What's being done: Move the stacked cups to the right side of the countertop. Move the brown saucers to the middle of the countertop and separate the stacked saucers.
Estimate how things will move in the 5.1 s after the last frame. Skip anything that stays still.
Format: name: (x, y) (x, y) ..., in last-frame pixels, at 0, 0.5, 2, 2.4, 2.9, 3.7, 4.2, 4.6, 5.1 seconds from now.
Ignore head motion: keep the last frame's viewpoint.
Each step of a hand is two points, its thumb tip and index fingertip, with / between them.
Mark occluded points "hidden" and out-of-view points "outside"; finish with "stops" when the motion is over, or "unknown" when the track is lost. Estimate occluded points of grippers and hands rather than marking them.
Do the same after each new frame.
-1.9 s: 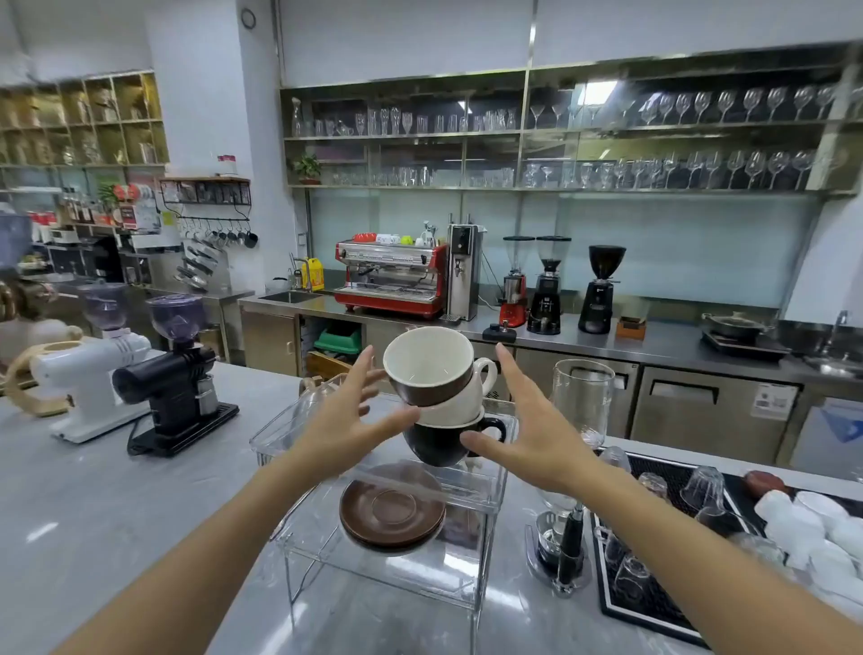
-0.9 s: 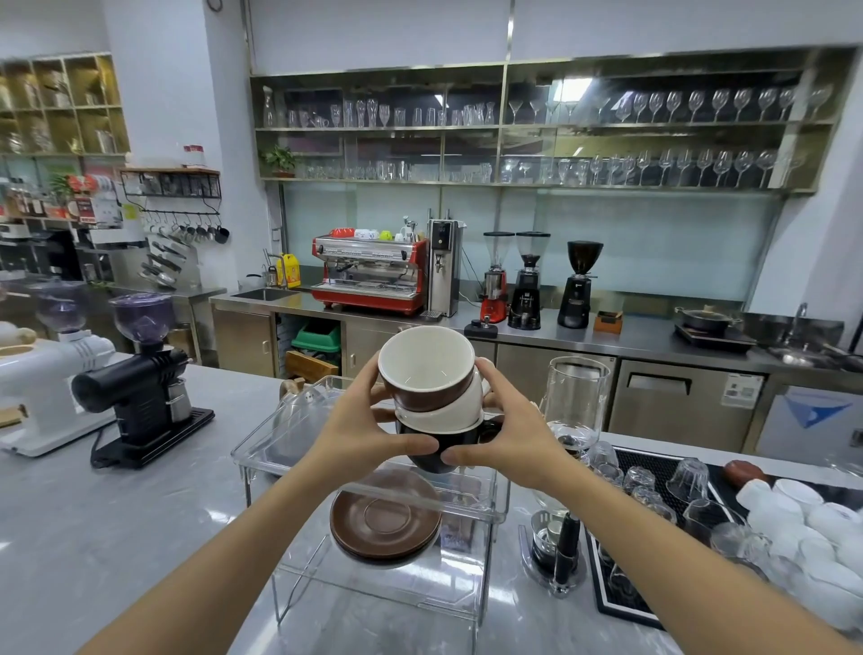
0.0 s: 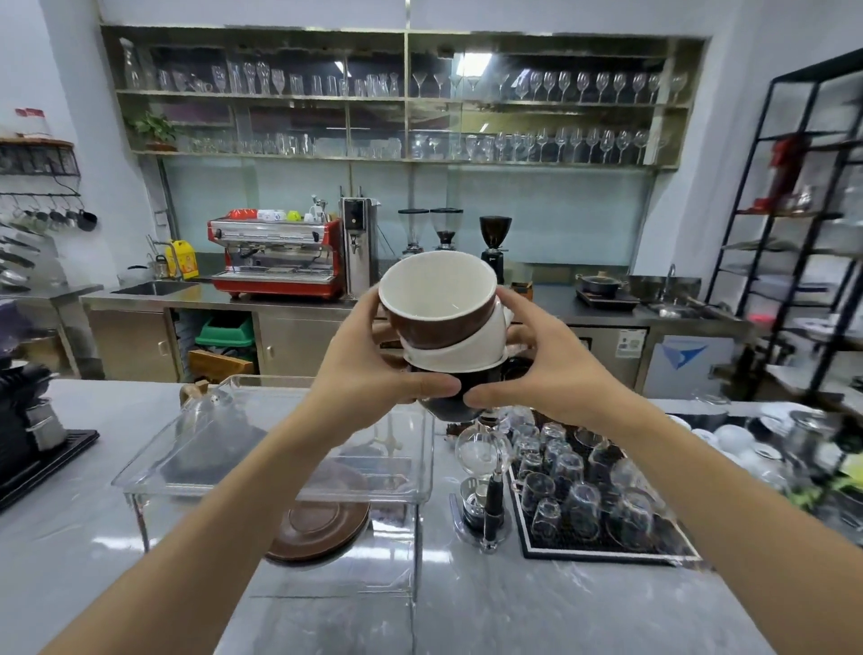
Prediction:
brown cup with white interior: (438, 298) (555, 393) (510, 544) stops
white cup: (458, 351) (572, 446) (533, 591) (530, 595) (530, 596) (518, 596) stops
black cup with white interior: (458, 393) (570, 481) (543, 604) (541, 607) (541, 608) (517, 613) stops
left hand: (454, 395)/(416, 284) (572, 488)/(521, 373) (518, 617)/(487, 524) (513, 622)/(482, 532) (514, 615)/(484, 534) outside/(483, 649) outside outside/(264, 598) (283, 536)/(263, 494)
right hand: (466, 395)/(478, 280) (582, 491)/(600, 379) (534, 616)/(537, 522) (532, 614)/(532, 525) (534, 612)/(531, 523) outside/(554, 621) outside outside/(330, 589) (312, 537)/(337, 483)

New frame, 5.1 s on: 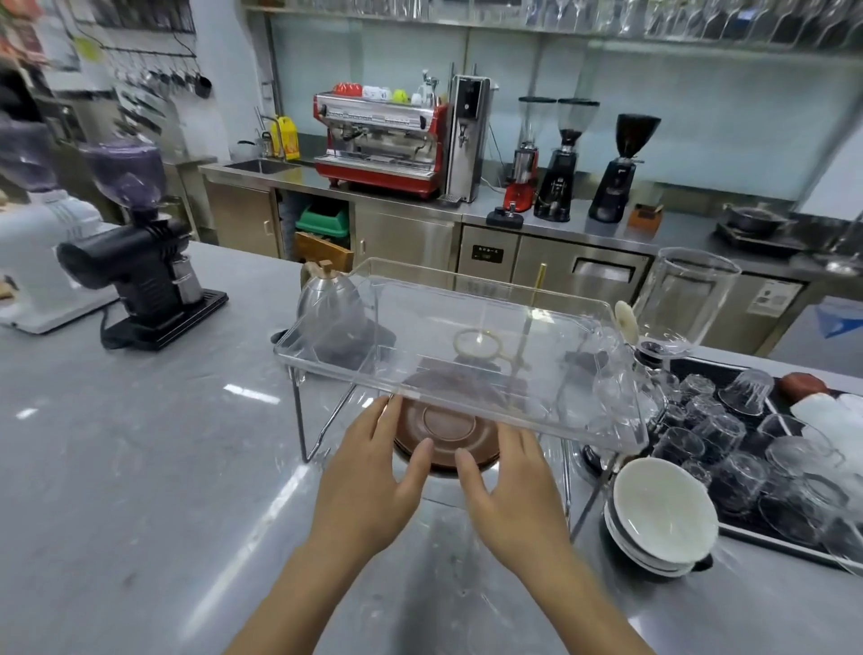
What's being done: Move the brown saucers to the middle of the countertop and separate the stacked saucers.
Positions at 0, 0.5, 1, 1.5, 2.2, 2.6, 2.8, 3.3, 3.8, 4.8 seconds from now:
brown saucer: (446, 420) (446, 420) (445, 417) (427, 451) (411, 634) outside outside outside outside (817, 613)
left hand: (428, 440)/(401, 390) (415, 406)/(415, 417) (409, 415)/(405, 424) (385, 455)/(378, 409) (362, 642)/(352, 581) outside/(402, 648) outside/(450, 649) outside outside/(756, 645) (769, 618)/(769, 577)
right hand: (459, 449)/(486, 396) (488, 422)/(493, 386) (489, 430)/(490, 385) (474, 456)/(477, 416) (462, 647)/(467, 573) outside outside outside outside (856, 637)/(845, 596)

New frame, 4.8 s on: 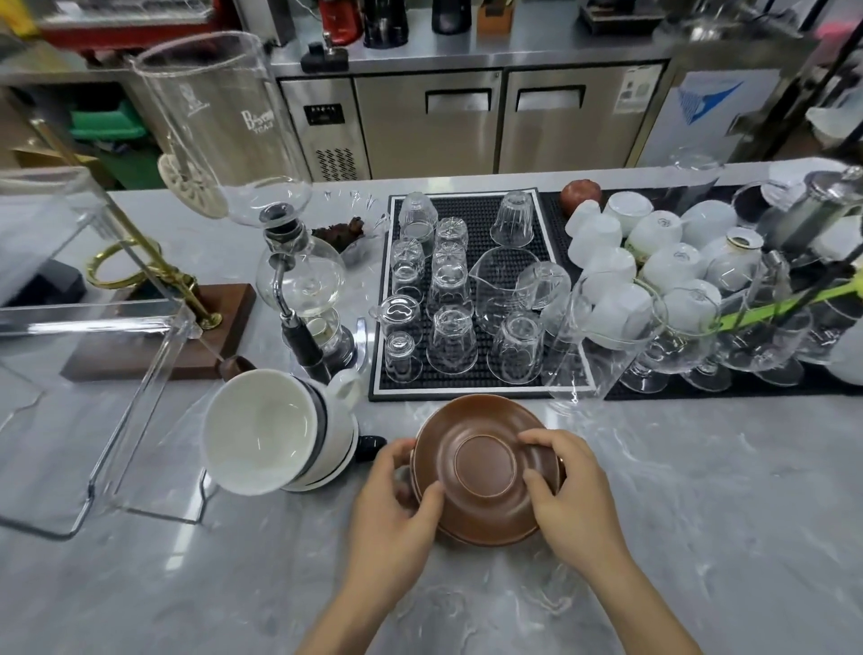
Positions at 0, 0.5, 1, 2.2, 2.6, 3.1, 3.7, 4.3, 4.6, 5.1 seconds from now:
brown saucer: (484, 467) (485, 466) (483, 464) (483, 466) (464, 517) (354, 608) (272, 646) (266, 650) (258, 648) (258, 648)
left hand: (436, 489)/(430, 450) (441, 487)/(427, 455) (428, 469)/(415, 483) (420, 470)/(397, 517) (389, 524)/(358, 579) (268, 636)/outside outside outside outside (361, 596)/(355, 552)
right hand: (528, 473)/(516, 439) (527, 473)/(539, 420) (549, 465)/(558, 445) (554, 459)/(574, 504) (543, 520)/(575, 580) (424, 608)/outside (328, 636)/outside (314, 640)/outside (342, 622)/outside (468, 561)/(486, 564)

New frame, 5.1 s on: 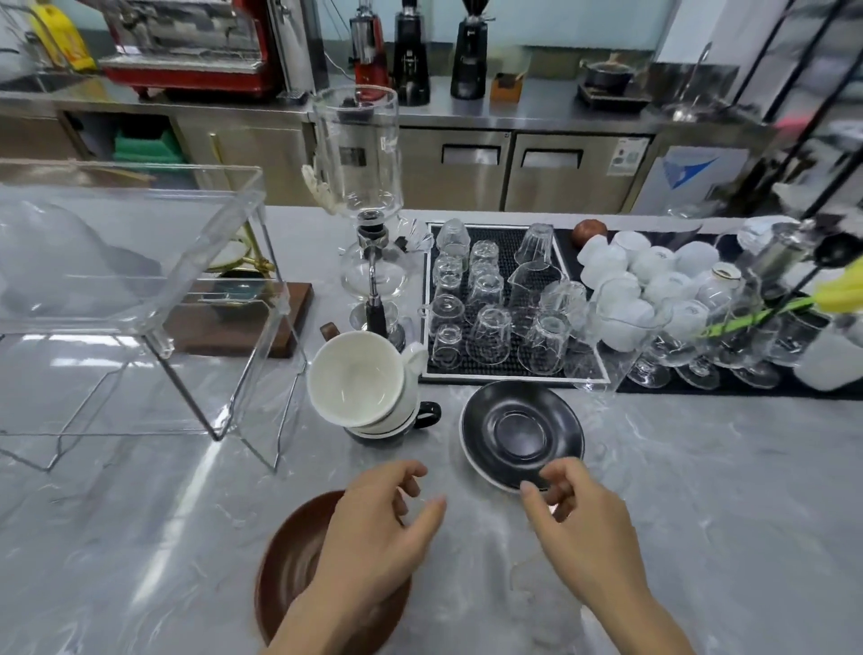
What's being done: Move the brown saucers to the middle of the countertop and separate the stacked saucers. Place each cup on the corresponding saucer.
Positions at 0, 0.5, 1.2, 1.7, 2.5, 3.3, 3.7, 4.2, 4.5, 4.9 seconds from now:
black saucer: (520, 434) (520, 434) (522, 437) (524, 455) (520, 550) (513, 587) (514, 587) (517, 578) stops
left hand: (444, 502)/(433, 477) (483, 449)/(470, 437) (480, 438)/(467, 453) (475, 456)/(462, 475) (471, 556)/(451, 582) (467, 588)/(440, 607) (468, 594)/(430, 614) (430, 550)/(406, 560) (385, 507)/(344, 464) (374, 468)/(314, 401)
right hand: (523, 488)/(539, 489) (570, 442)/(583, 433) (572, 432)/(587, 445) (579, 456)/(599, 470) (582, 558)/(607, 574) (571, 597)/(600, 615) (565, 593)/(601, 611) (528, 538)/(548, 519) (468, 502)/(492, 439) (411, 454)/(436, 381)

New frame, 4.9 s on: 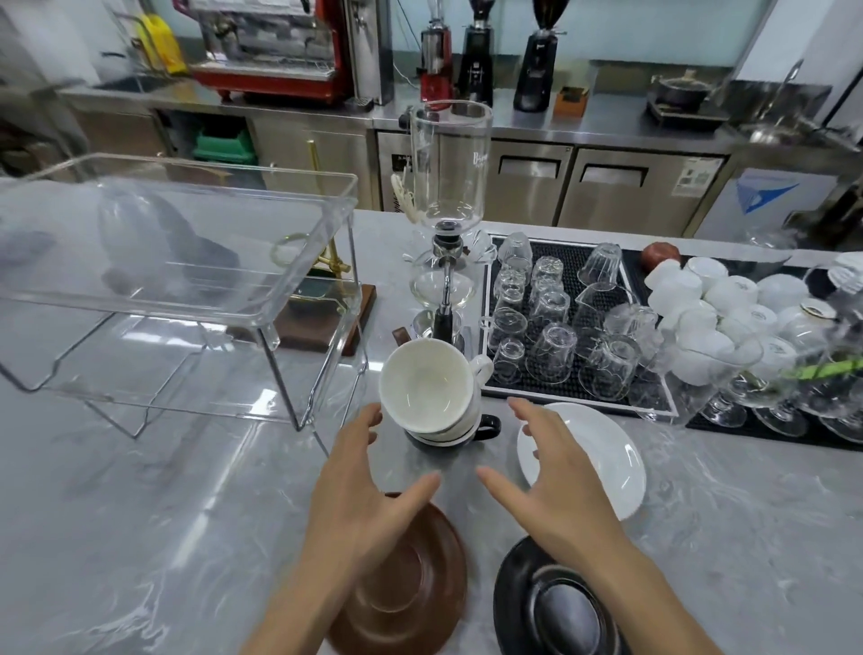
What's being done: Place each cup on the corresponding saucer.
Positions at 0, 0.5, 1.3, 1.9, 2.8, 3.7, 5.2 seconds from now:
brown cup with white interior: (426, 386) (428, 388) (426, 385) (407, 453) (385, 568) (386, 573) (399, 548)
white cup: (458, 424) (458, 424) (458, 424) (458, 424) (458, 424) (458, 424) (443, 397)
left hand: (440, 478)/(384, 404) (446, 439)/(395, 366) (443, 442)/(396, 364) (425, 535)/(376, 438) outside/(371, 550) outside/(363, 541) (470, 444)/(427, 358)
right hand: (477, 469)/(506, 397) (443, 430)/(460, 351) (443, 433)/(453, 344) (420, 523)/(436, 414) (398, 639)/(395, 523) (401, 650)/(393, 527) (485, 363)/(477, 354)

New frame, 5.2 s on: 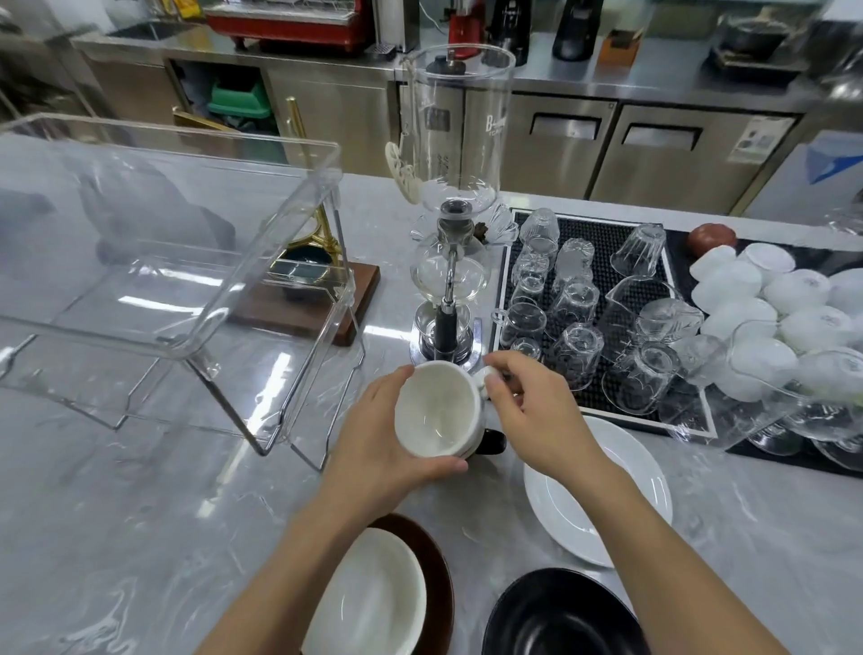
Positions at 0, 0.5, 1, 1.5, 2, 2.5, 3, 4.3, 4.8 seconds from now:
white cup: (440, 411) (438, 410) (486, 401) (579, 433) (650, 453) (628, 466) (633, 480) (664, 498) (664, 498)
black cup with white interior: (481, 444) (481, 444) (481, 444) (481, 444) (481, 444) (481, 444) (481, 444) (481, 444) (443, 429)
left hand: (467, 469)/(424, 365) (467, 470)/(423, 370) (514, 470)/(462, 355) (586, 510)/(524, 366) (613, 506)/(616, 391) (595, 516)/(608, 417) (608, 534)/(605, 422) (550, 481)/(514, 385) (461, 464)/(428, 385)
right hand: (490, 373)/(482, 361) (485, 377)/(474, 371) (548, 364)/(533, 346) (641, 407)/(630, 395) (697, 457)/(690, 438) (668, 488)/(660, 471) (665, 504)/(660, 488) (620, 479)/(627, 422) (518, 449)/(514, 405)

